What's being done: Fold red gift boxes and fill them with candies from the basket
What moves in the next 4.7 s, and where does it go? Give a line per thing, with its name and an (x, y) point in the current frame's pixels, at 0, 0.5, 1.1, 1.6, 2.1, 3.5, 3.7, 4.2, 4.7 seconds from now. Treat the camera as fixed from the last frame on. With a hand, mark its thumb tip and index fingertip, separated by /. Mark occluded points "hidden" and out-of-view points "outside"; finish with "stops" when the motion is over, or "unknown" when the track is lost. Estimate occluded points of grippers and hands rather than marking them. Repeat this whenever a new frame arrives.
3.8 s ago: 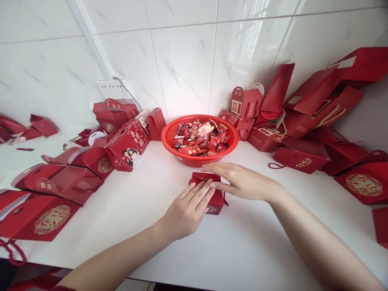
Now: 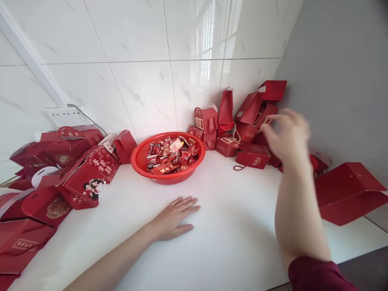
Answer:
red gift box with oblong window: (347, 194) (261, 197) (189, 200) (196, 211) (195, 198) (188, 201) (179, 196) (181, 198) (178, 201)
pink and white sachet with red border: (176, 145) (176, 145) (176, 145) (176, 145) (176, 145) (189, 150) (198, 152) (188, 166) (181, 169)
left hand: (193, 231)/(202, 210) (192, 226)/(199, 206) (172, 187)/(185, 188) (176, 207)/(180, 210) (176, 208)/(181, 210) (179, 190)/(191, 185) (172, 189)/(184, 184) (179, 195)/(184, 192) (177, 182)/(180, 185)

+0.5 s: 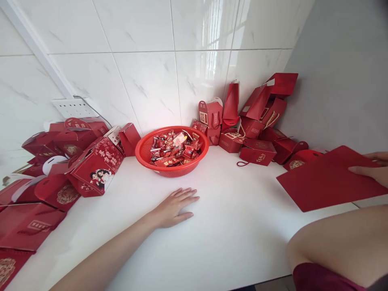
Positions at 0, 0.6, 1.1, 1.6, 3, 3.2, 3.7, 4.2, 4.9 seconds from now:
red gift box with oblong window: (263, 191) (191, 191) (198, 202) (197, 189) (190, 193) (181, 188) stops
pink and white sachet with red border: (179, 139) (179, 139) (179, 139) (179, 139) (193, 142) (202, 144) (192, 157) (184, 160) (178, 157)
left hand: (193, 216)/(201, 198) (175, 177)/(187, 179) (178, 196)/(182, 200) (178, 197)/(184, 199) (182, 181)/(194, 177) (175, 180)/(186, 176) (182, 186)/(187, 183) (180, 172)/(183, 176) (172, 180)/(176, 177)

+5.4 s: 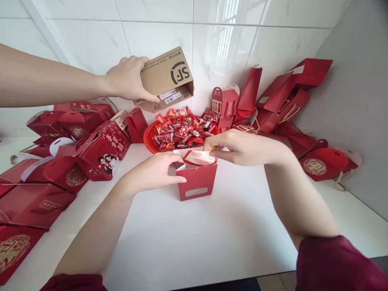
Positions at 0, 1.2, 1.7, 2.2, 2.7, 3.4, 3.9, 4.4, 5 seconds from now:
red gift box with oblong window: (196, 177) (202, 183) (200, 180) (197, 176) (195, 179) (195, 177) (199, 178) (193, 179) (189, 175)
red wrapped candy: hidden hidden hidden hidden (181, 133) (194, 157) hidden hidden hidden
left hand: (188, 180)/(185, 170) (193, 182)/(194, 168) unknown
right hand: (215, 154)/(213, 161) (198, 205)/(202, 189) (191, 200)/(199, 184) (187, 133)/(191, 133) (185, 136)/(180, 132) (201, 155)/(195, 159) (207, 157)/(202, 160) (200, 175)/(201, 179) (196, 180)/(197, 175)

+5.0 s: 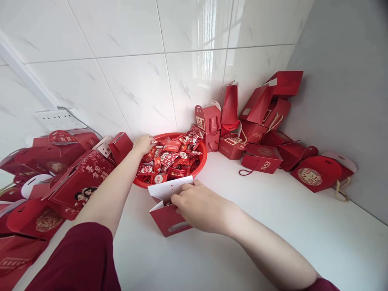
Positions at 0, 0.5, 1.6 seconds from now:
red gift box with oblong window: (171, 212) (173, 221) (175, 238)
red and white wrapped candy: (153, 143) (164, 175) (168, 210)
left hand: (156, 144)/(157, 142) (166, 189)/(164, 199) (170, 216)/(163, 227)
right hand: (178, 217)/(181, 210) (183, 216)/(175, 219) (201, 239)/(196, 246)

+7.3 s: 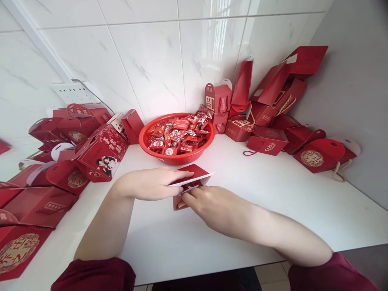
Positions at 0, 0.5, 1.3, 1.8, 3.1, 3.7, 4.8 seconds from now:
red gift box with oblong window: (189, 186) (190, 186) (189, 185) (191, 186) (185, 171) (189, 179) (188, 179)
left hand: (189, 189)/(203, 179) (187, 186)/(205, 177) (187, 186)/(206, 172) (187, 191)/(202, 183) (177, 167)/(188, 160) (183, 167)/(186, 158) (187, 162)/(176, 174)

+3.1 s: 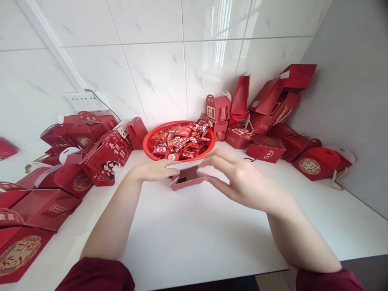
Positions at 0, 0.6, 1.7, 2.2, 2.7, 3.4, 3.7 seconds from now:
red gift box with oblong window: (187, 175) (191, 184) (190, 184) (134, 202) (131, 157) (130, 147) (131, 151)
left hand: (180, 171)/(191, 165) (186, 171)/(189, 163) (190, 167)/(179, 178) (123, 189)/(115, 202) (126, 148)/(121, 147) (127, 138)/(122, 136) (133, 133)/(131, 119)
right hand: (210, 176)/(199, 169) (198, 166)/(193, 168) (196, 168)/(195, 173) (175, 202)/(162, 190) (174, 206)/(168, 206) (174, 203)/(167, 204) (177, 205)/(170, 205)

